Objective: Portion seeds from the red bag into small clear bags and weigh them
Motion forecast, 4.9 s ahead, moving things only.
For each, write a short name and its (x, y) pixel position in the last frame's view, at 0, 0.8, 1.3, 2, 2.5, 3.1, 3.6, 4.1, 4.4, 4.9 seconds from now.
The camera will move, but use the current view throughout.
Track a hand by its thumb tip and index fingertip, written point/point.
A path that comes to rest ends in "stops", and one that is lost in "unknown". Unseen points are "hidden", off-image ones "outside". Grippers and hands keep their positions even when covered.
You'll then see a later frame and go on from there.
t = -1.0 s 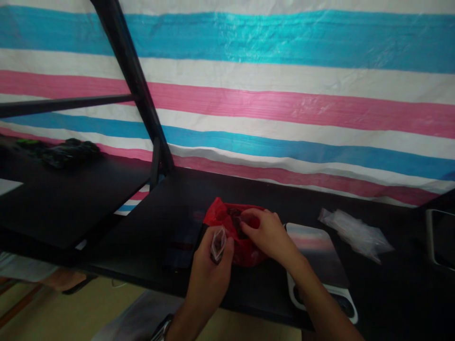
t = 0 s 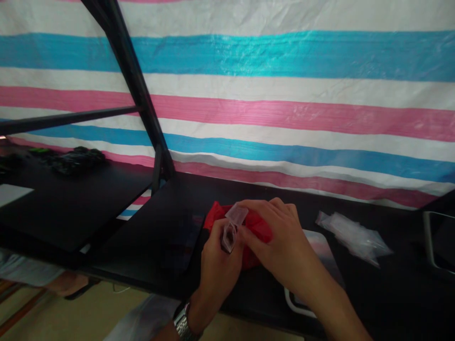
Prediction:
small clear zip bag: (228, 238) (294, 242) (314, 245) (317, 244) (315, 243) (302, 253) (283, 244) (281, 242) (281, 242) (279, 249)
left hand: (238, 229)/(235, 229) (272, 255)/(273, 244) (263, 245)/(270, 247) (270, 240)/(279, 242) (272, 241)/(282, 244) (283, 241)/(282, 232) (273, 229)/(273, 233) (272, 231)/(273, 236) (272, 233)/(273, 238) (272, 240)/(277, 249)
right hand: (242, 223)/(235, 207) (299, 225)/(301, 229) (318, 228)/(318, 229) (335, 216)/(327, 222) (317, 226)/(313, 230) (303, 244)/(304, 250) (289, 230)/(292, 220) (285, 229)/(287, 224) (282, 231)/(285, 226) (281, 235)/(283, 229)

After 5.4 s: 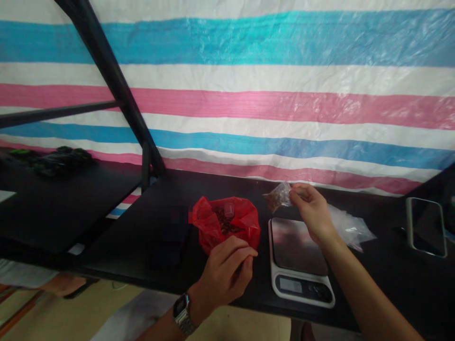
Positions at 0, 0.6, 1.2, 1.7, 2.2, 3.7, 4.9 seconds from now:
small clear zip bag: (278, 197) (269, 206) stops
small clear zip bag: hidden hidden (328, 215) (256, 278) (228, 263) (205, 249) (235, 277)
small clear plastic scoop cup: (229, 209) (229, 209) (229, 209) (229, 209) (229, 209) (230, 221) (245, 231)
left hand: (247, 257)/(258, 258) (236, 254)/(248, 257) (238, 250)/(251, 254) (272, 293)/(276, 240) (230, 249)/(243, 277) (222, 249)/(219, 250) (254, 293)/(247, 274)
right hand: (287, 189)/(289, 189) (316, 216)/(317, 209) (334, 213)/(325, 207) (263, 274)/(248, 284) (237, 256)/(234, 261) (233, 224)/(220, 218) (247, 241)/(239, 237)

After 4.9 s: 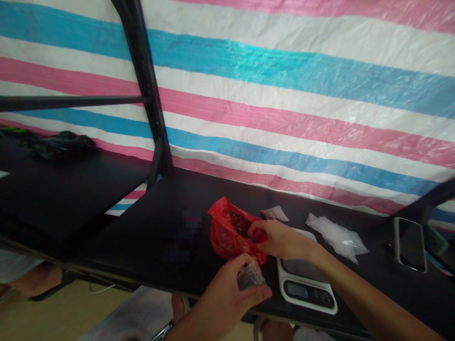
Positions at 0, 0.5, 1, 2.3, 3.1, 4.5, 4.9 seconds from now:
small clear zip bag: (250, 277) (232, 262) (222, 249) (249, 214) (220, 233) (246, 224) (242, 220)
small clear plastic scoop cup: (255, 234) (246, 228) (239, 221) (254, 203) (242, 220) (252, 212) (248, 205)
left hand: (271, 292)/(260, 275) (250, 274)/(242, 270) (240, 257)/(234, 254) (261, 213)/(257, 201) (232, 226)/(228, 219) (260, 225)/(253, 208) (254, 222)/(250, 208)
right hand: (257, 244)/(249, 239) (251, 230)/(248, 224) (240, 228)/(234, 226) (261, 208)/(249, 203) (242, 225)/(239, 220) (258, 219)/(250, 210) (255, 213)/(250, 202)

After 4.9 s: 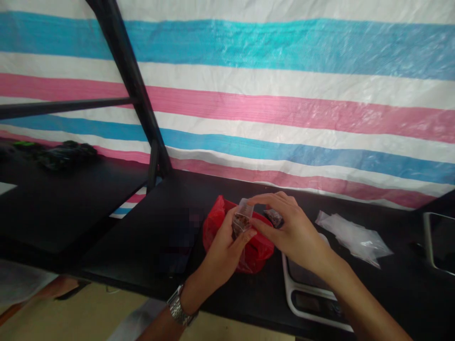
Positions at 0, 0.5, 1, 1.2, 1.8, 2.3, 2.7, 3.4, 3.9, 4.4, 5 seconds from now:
small clear zip bag: (240, 225) (234, 224) (232, 222) (242, 227) (257, 230) (219, 237) (233, 249) (223, 274) (227, 277) (239, 271) (249, 242)
small clear plastic scoop cup: (245, 208) (257, 210) (249, 222) (248, 223) (244, 224) (240, 225) (240, 225) (240, 225) (243, 231) (249, 237) (258, 218)
red plastic bag of seeds: (237, 235) (237, 235) (237, 235) (237, 235) (237, 235) (235, 235) (244, 234) (242, 244) stops
left hand: (254, 227)/(250, 211) (243, 220)/(237, 204) (243, 224)/(228, 195) (254, 229)/(235, 193) (254, 213)/(262, 208) (230, 236)/(234, 223) (231, 252)/(243, 228) (215, 276)/(224, 276) (236, 278)/(243, 282) (247, 269)/(254, 274) (266, 243)/(265, 234)
right hand: (254, 217)/(247, 206) (262, 217)/(258, 208) (253, 224)/(247, 221) (251, 232)/(248, 229) (265, 217)/(262, 218) (256, 242)/(251, 236) (283, 223)/(270, 209) (283, 227)/(278, 231) (245, 232)/(245, 230) (243, 237)/(248, 242) (261, 216)/(262, 217)

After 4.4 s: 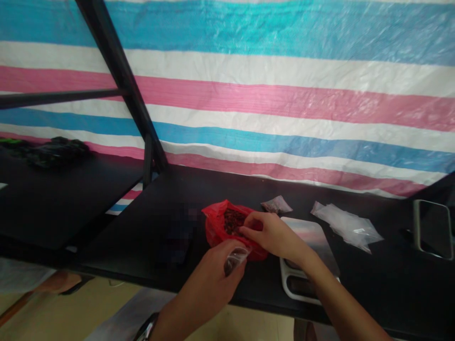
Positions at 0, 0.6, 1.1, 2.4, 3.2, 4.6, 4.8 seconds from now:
small clear zip bag: (236, 260) (245, 232) (244, 227) (208, 226) (232, 221) (307, 245) (305, 242)
small clear plastic scoop cup: (245, 227) (252, 207) (244, 208) (236, 221) (237, 203) hidden (241, 225)
left hand: (244, 258)/(250, 262) (261, 232)/(261, 224) (265, 227)/(260, 221) (225, 218)/(219, 220) (246, 217)/(242, 212) (268, 242)/(280, 232) (272, 244)/(286, 244)
right hand: (240, 228)/(244, 233) (256, 207)/(258, 208) (250, 213)/(245, 212) (232, 217)/(234, 222) (238, 214)/(235, 205) (311, 223)/(312, 231) (313, 220)/(309, 224)

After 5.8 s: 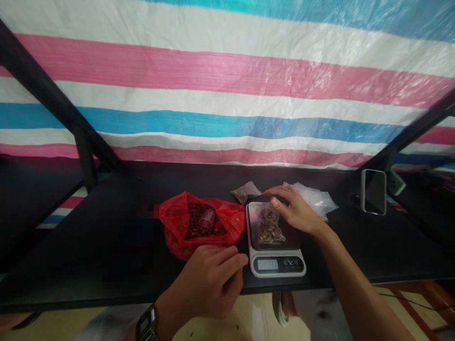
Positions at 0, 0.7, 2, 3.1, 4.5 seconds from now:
small clear zip bag: (269, 225) (269, 225) (227, 246) (218, 239) (221, 228)
left hand: (234, 266)/(249, 268) (252, 268)/(265, 270) (222, 236)/(238, 230) (210, 232)/(225, 232) (222, 229)/(222, 217)
right hand: (268, 197)/(263, 195) (272, 192)/(259, 196) (212, 220)/(204, 210) (210, 229)/(203, 217) (222, 212)/(220, 208)

